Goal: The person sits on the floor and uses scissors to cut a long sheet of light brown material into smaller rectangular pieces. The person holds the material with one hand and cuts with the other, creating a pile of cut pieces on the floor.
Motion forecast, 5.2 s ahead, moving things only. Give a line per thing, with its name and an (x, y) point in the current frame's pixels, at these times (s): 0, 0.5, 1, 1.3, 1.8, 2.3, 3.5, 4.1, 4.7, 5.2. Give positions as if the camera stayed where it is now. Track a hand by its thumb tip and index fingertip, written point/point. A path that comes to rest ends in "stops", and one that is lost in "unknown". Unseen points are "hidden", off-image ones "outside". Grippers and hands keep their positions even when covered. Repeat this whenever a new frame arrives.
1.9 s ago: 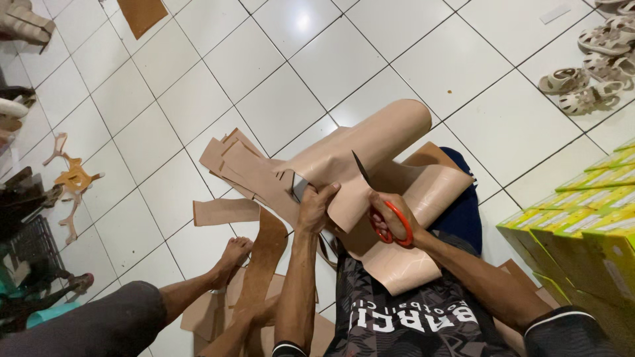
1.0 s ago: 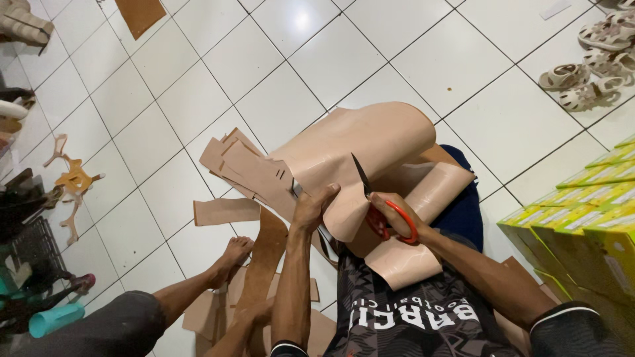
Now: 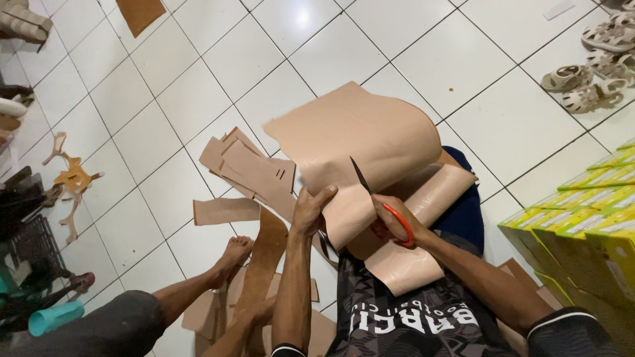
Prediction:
red-handled scissors: (380, 202) (386, 214) (382, 205) (387, 213) (380, 205) (380, 212) (381, 202) (379, 199) (380, 202) (383, 202)
wide light brown leather sheet: (369, 147) (372, 156) (356, 139) (373, 150) (360, 136) (358, 136) (369, 135) (377, 139) (388, 147) (391, 152)
left hand: (334, 187)/(334, 176) (323, 178)/(326, 167) (335, 186)/(335, 176) (322, 175)/(325, 167) (327, 186)/(325, 174) (317, 172)/(316, 158) (337, 187)/(337, 174) (331, 183)/(331, 170) (324, 170)/(324, 164) (336, 177)/(337, 168)
right hand: (372, 197)/(369, 218) (376, 214)/(370, 223) (373, 207)/(365, 214) (374, 222)/(369, 217) (371, 205)/(362, 215) (371, 212)/(375, 225) (371, 195)/(369, 214) stops

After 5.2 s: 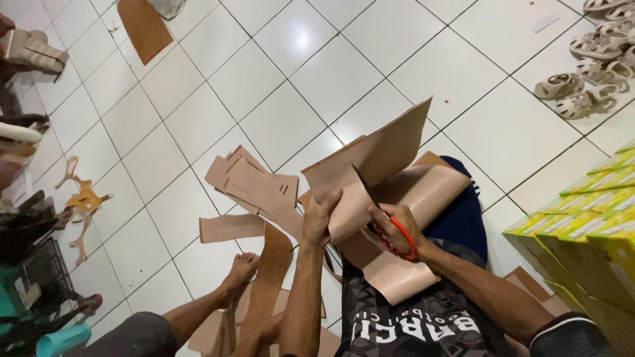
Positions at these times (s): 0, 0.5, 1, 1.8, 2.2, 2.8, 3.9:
red-handled scissors: (383, 212) (384, 204) (384, 211) (451, 185) (449, 195) (443, 170) (407, 183)
wide light brown leather sheet: (389, 164) (392, 170) (394, 167) (365, 181) (354, 179) (360, 177) (354, 177)
long wavy light brown leather strip: (353, 233) (360, 240) (358, 239) (287, 203) (313, 223) (242, 251) (227, 238)
left hand: (336, 189)/(337, 182) (350, 198)/(354, 191) (340, 202)/(341, 193) (177, 190)/(167, 196) (350, 236)/(338, 232) (222, 249)/(189, 260) (350, 214)/(352, 204)
right hand: (370, 207)/(377, 228) (378, 198)/(380, 222) (379, 206)/(379, 228) (433, 198)/(449, 183) (431, 205)/(450, 191) (426, 181)/(436, 170) (389, 184)/(401, 179)

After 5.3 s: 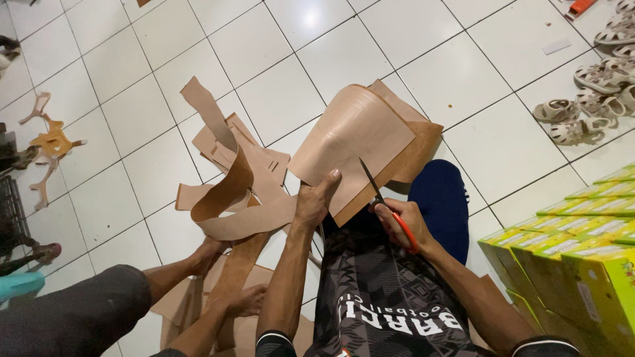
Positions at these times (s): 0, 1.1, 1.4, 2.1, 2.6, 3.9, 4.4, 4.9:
red-handled scissors: (384, 205) (390, 209) (390, 212) (395, 209) (401, 211) (388, 204) (392, 206) (393, 197)
wide light brown leather sheet: (359, 149) (364, 158) (368, 162) (373, 163) (377, 162) (358, 152) (370, 160) (367, 156)
left hand: (335, 174)/(333, 162) (346, 181)/(344, 179) (346, 190)/(344, 176) (353, 185)/(351, 172) (359, 194)/(357, 181) (331, 170)/(333, 159) (337, 173)/(344, 166) (348, 177)/(349, 168)
right hand: (378, 205)/(376, 218) (384, 211)/(381, 214) (383, 212)/(377, 213) (385, 211)/(376, 207) (383, 214)/(377, 207) (381, 205)/(374, 209) (386, 206)/(374, 203) (382, 201)/(371, 194)

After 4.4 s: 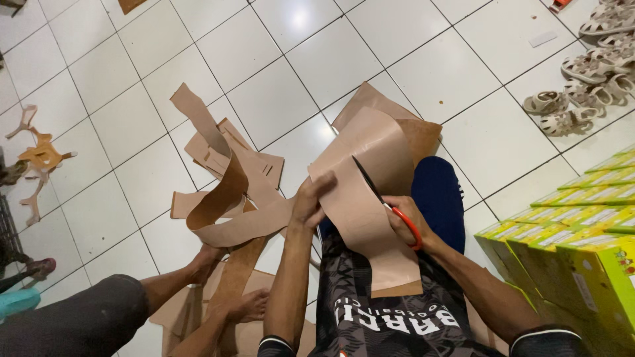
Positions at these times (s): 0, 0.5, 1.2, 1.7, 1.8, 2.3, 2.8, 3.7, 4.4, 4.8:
wide light brown leather sheet: (362, 161) (359, 157) (355, 153) (360, 156) (359, 156) (365, 157) (366, 154) (367, 162) (371, 162) (366, 146)
left hand: (330, 175)/(337, 168) (341, 179)/(342, 169) (325, 166)/(328, 155) (337, 182)/(337, 170) (333, 166)/(340, 166) (347, 176)/(346, 165) (340, 170)/(340, 159) (335, 167)/(339, 166) (336, 159)/(343, 156) (335, 164)/(337, 156)
right hand: (381, 206)/(369, 203) (376, 201)/(365, 194) (378, 203)/(376, 213) (378, 201)/(377, 216) (377, 204)/(380, 221) (379, 195)/(369, 195) (385, 204)/(376, 209) (387, 206)/(379, 210) (387, 208)/(386, 225) (386, 206)/(383, 214)

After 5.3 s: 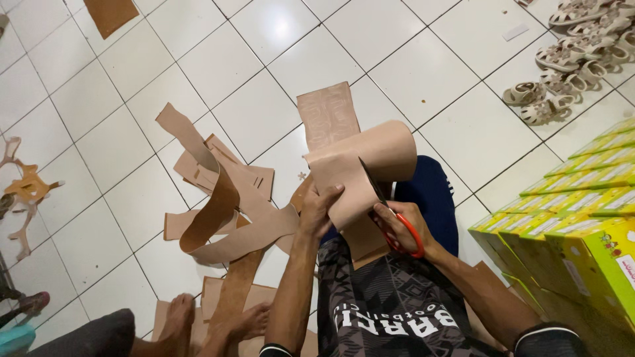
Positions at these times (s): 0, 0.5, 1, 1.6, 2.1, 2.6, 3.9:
left hand: (338, 184)/(336, 169) (348, 183)/(351, 172) (336, 175)/(340, 166) (347, 196)/(347, 182) (351, 189)/(351, 172) (343, 182)/(348, 173) (349, 187)/(345, 176)
right hand: (378, 206)/(377, 223) (382, 200)/(379, 214) (384, 210)/(384, 226) (383, 212)/(383, 229) (383, 206)/(385, 222) (387, 217)/(385, 233) (385, 208)/(392, 230)

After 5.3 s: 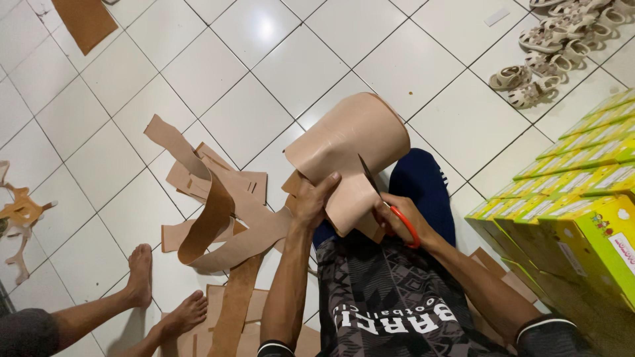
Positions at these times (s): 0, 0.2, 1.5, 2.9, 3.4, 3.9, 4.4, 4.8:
wide light brown leather sheet: (349, 154) (352, 159) (347, 168) (350, 167) (348, 158) (352, 168) (343, 140) (349, 158)
left hand: (337, 176)/(333, 162) (341, 181)/(336, 167) (325, 175)/(327, 163) (338, 186)/(339, 177) (336, 183)/(333, 170) (312, 173)/(333, 171) (337, 186)/(338, 177) (330, 174)/(330, 164)
right hand: (378, 201)/(379, 218) (378, 196)/(378, 217) (373, 212)/(382, 229) (377, 203)/(369, 208) (373, 206)/(373, 214) (373, 211)/(376, 228) (371, 200)/(372, 217) (373, 211)/(372, 223)

